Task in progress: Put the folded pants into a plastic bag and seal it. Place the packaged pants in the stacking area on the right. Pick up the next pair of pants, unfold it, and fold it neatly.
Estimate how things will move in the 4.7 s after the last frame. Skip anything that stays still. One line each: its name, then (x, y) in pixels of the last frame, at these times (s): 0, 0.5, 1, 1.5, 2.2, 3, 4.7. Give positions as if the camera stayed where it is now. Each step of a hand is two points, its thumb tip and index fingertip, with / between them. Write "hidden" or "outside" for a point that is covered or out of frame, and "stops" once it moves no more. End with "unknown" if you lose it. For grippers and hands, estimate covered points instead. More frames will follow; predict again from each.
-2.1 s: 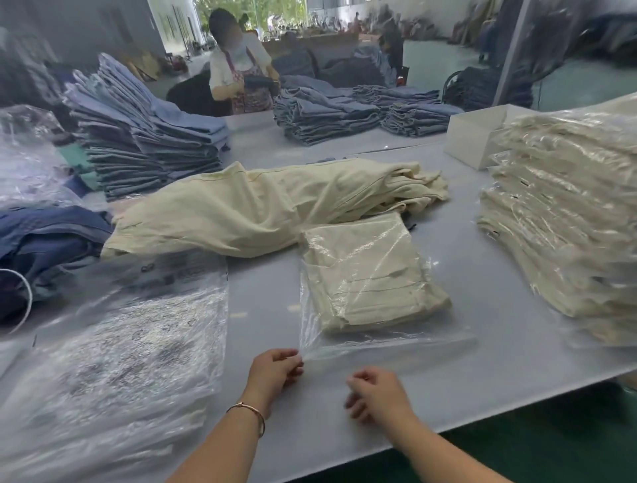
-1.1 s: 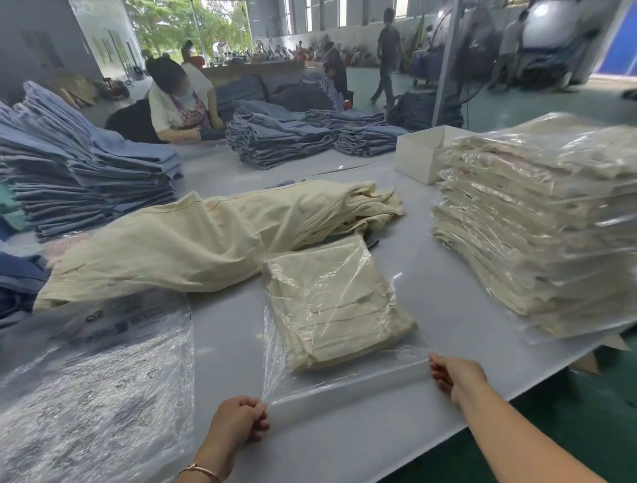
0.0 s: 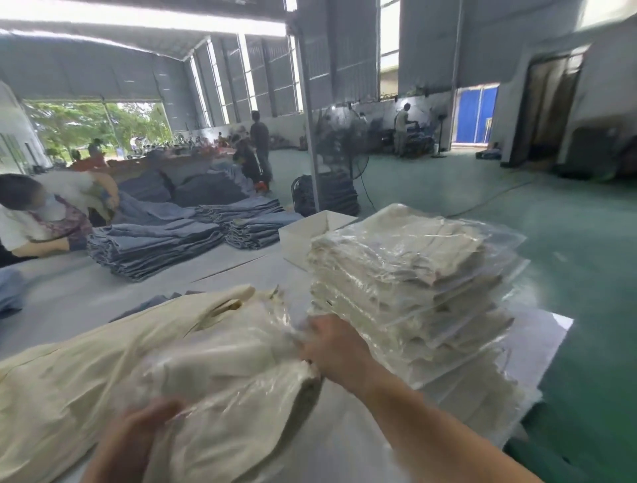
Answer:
folded cream pants in a clear plastic bag: (229, 398) (373, 245) (384, 250) (352, 240) stops
cream pants: (85, 373) (85, 373) (85, 373) (85, 373) (100, 390) (103, 345) outside
left hand: (184, 403)/(196, 378) (400, 211)/(405, 214) (385, 240)/(387, 249) (116, 417)/(114, 417) outside outside outside
right hand: (297, 344)/(305, 350) (478, 179)/(474, 148) (413, 228)/(401, 218) (184, 367)/(177, 349) (133, 384)/(111, 378) (141, 324)/(173, 314) (74, 444)/(79, 421)

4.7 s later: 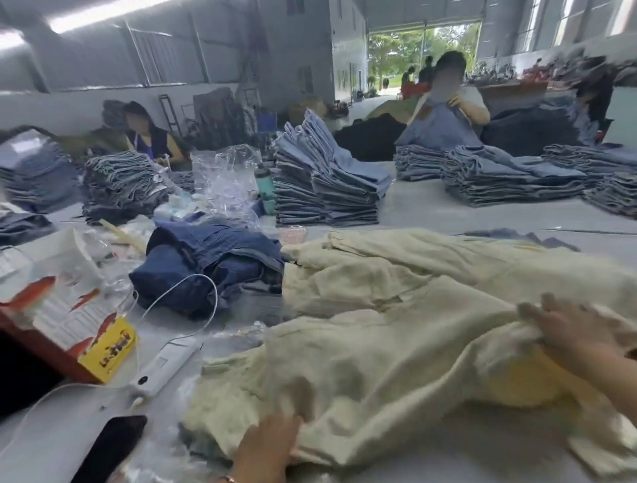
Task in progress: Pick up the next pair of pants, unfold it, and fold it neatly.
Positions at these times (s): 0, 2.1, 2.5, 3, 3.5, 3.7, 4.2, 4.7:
cream pants: (408, 368) (367, 413) (346, 379) (375, 391) (489, 451) (614, 459) outside outside
left hand: (305, 459)/(300, 407) (216, 397)/(205, 405) (208, 372)/(209, 373) (224, 379)/(203, 376) (494, 400)/(465, 344) (610, 430)/(559, 362) (548, 364)/(490, 350) outside
right hand: (538, 334)/(531, 316) (451, 376)/(453, 375) (400, 382)/(411, 388) (407, 368)/(421, 374) outside outside outside outside

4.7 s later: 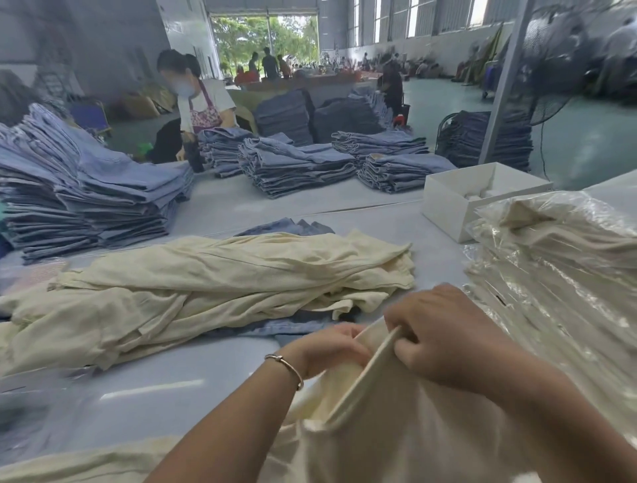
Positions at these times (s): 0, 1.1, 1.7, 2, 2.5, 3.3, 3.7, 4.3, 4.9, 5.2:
cream pants: (333, 433) (259, 444) (268, 440) (312, 420) (377, 418) (259, 452) (220, 454) (194, 461) (182, 476) (204, 465)
left hand: (376, 372)/(393, 354) (211, 413)/(214, 395) (262, 370)/(245, 343) (387, 327)/(378, 283) (436, 279)/(450, 290) (259, 387)/(233, 361) outside outside outside outside
right hand: (397, 335)/(407, 337) (427, 373)/(443, 371) (440, 374)/(419, 366) (505, 359)/(471, 333) (500, 321)/(511, 331) (480, 342)/(462, 325) (462, 384)/(457, 363) (446, 435)/(453, 393) (476, 466)/(466, 447) (480, 413)/(497, 416)

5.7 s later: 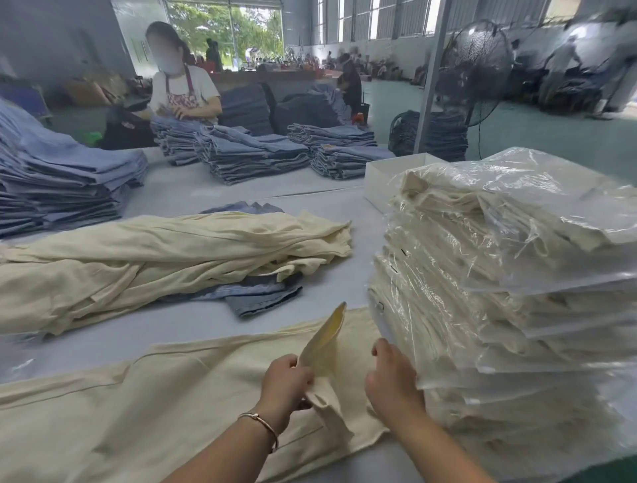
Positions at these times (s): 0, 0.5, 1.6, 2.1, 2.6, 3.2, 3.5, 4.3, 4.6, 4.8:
cream pants: (164, 413) (176, 408) (192, 422) (192, 422) (186, 421) (173, 430) (169, 427) (145, 441) (171, 435) (171, 435)
left hand: (310, 378)/(310, 375) (355, 348)/(357, 360) (145, 424)/(144, 400) outside outside outside outside outside outside outside
right hand: (369, 375)/(368, 357) (393, 379)/(401, 365) (268, 381)/(268, 341) (160, 403)/(177, 363) (120, 372)/(139, 359) (133, 346)/(144, 347) (150, 344)/(160, 347) outside/(19, 414) outside outside

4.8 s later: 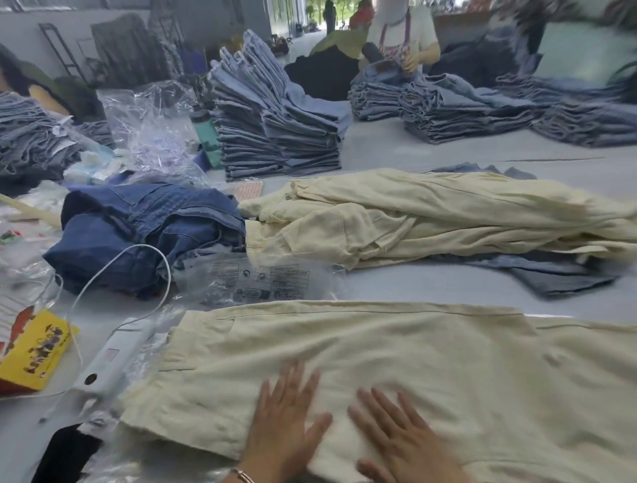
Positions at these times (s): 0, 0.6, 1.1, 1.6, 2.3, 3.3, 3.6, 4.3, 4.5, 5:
cream pants: (418, 388) (418, 388) (446, 362) (461, 366) (530, 375) (375, 373) (386, 379) (372, 367) (377, 365) (438, 374)
left hand: (331, 422)/(319, 393) (359, 375)/(337, 353) outside/(635, 389) outside/(603, 360) outside/(603, 362) (413, 364)/(408, 364) (404, 379)/(374, 357) (193, 394)/(176, 419) (197, 390)/(181, 409) (365, 326)/(306, 290)
right hand: (361, 444)/(356, 390) outside outside outside outside (537, 375)/(541, 340) (511, 373)/(516, 333) (419, 402)/(406, 341) (399, 393)/(399, 342) (462, 322)/(439, 321)

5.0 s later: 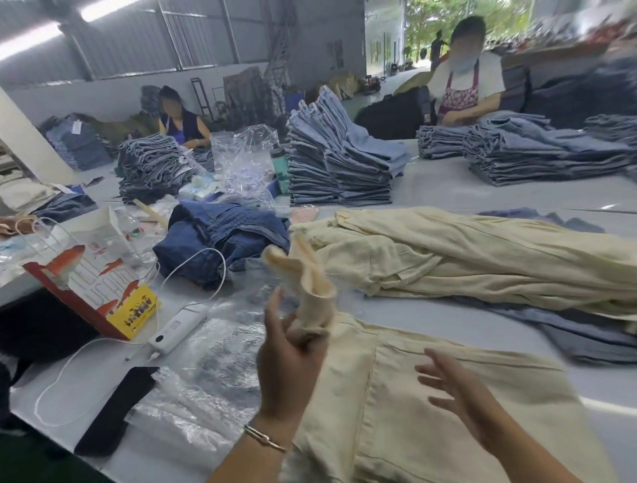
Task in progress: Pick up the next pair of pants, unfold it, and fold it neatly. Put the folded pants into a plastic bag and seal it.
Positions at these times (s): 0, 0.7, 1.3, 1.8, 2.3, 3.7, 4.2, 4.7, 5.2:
cream pants: (408, 398) (462, 416) (463, 416) (463, 416) (463, 416) (493, 467) (495, 478) (507, 433) (518, 415)
clear plastic bag with black print: (234, 364) (234, 364) (234, 364) (234, 364) (255, 360) (255, 359) (265, 361) (263, 360) (293, 349)
left hand: (324, 328)/(285, 292) (431, 446)/(418, 399) (415, 439)/(406, 404) (246, 443)/(274, 412) (260, 410)/(263, 412) outside/(407, 445) (289, 427)/(289, 413) (276, 442)/(269, 436) (329, 396)/(322, 409)
right hand: (425, 349)/(419, 351) (580, 453)/(560, 415) (467, 428)/(475, 390) (445, 374)/(449, 326) (430, 395)/(434, 325) (470, 472)/(412, 437) (449, 472)/(444, 474) (491, 456)/(465, 419) (514, 442)/(486, 401)

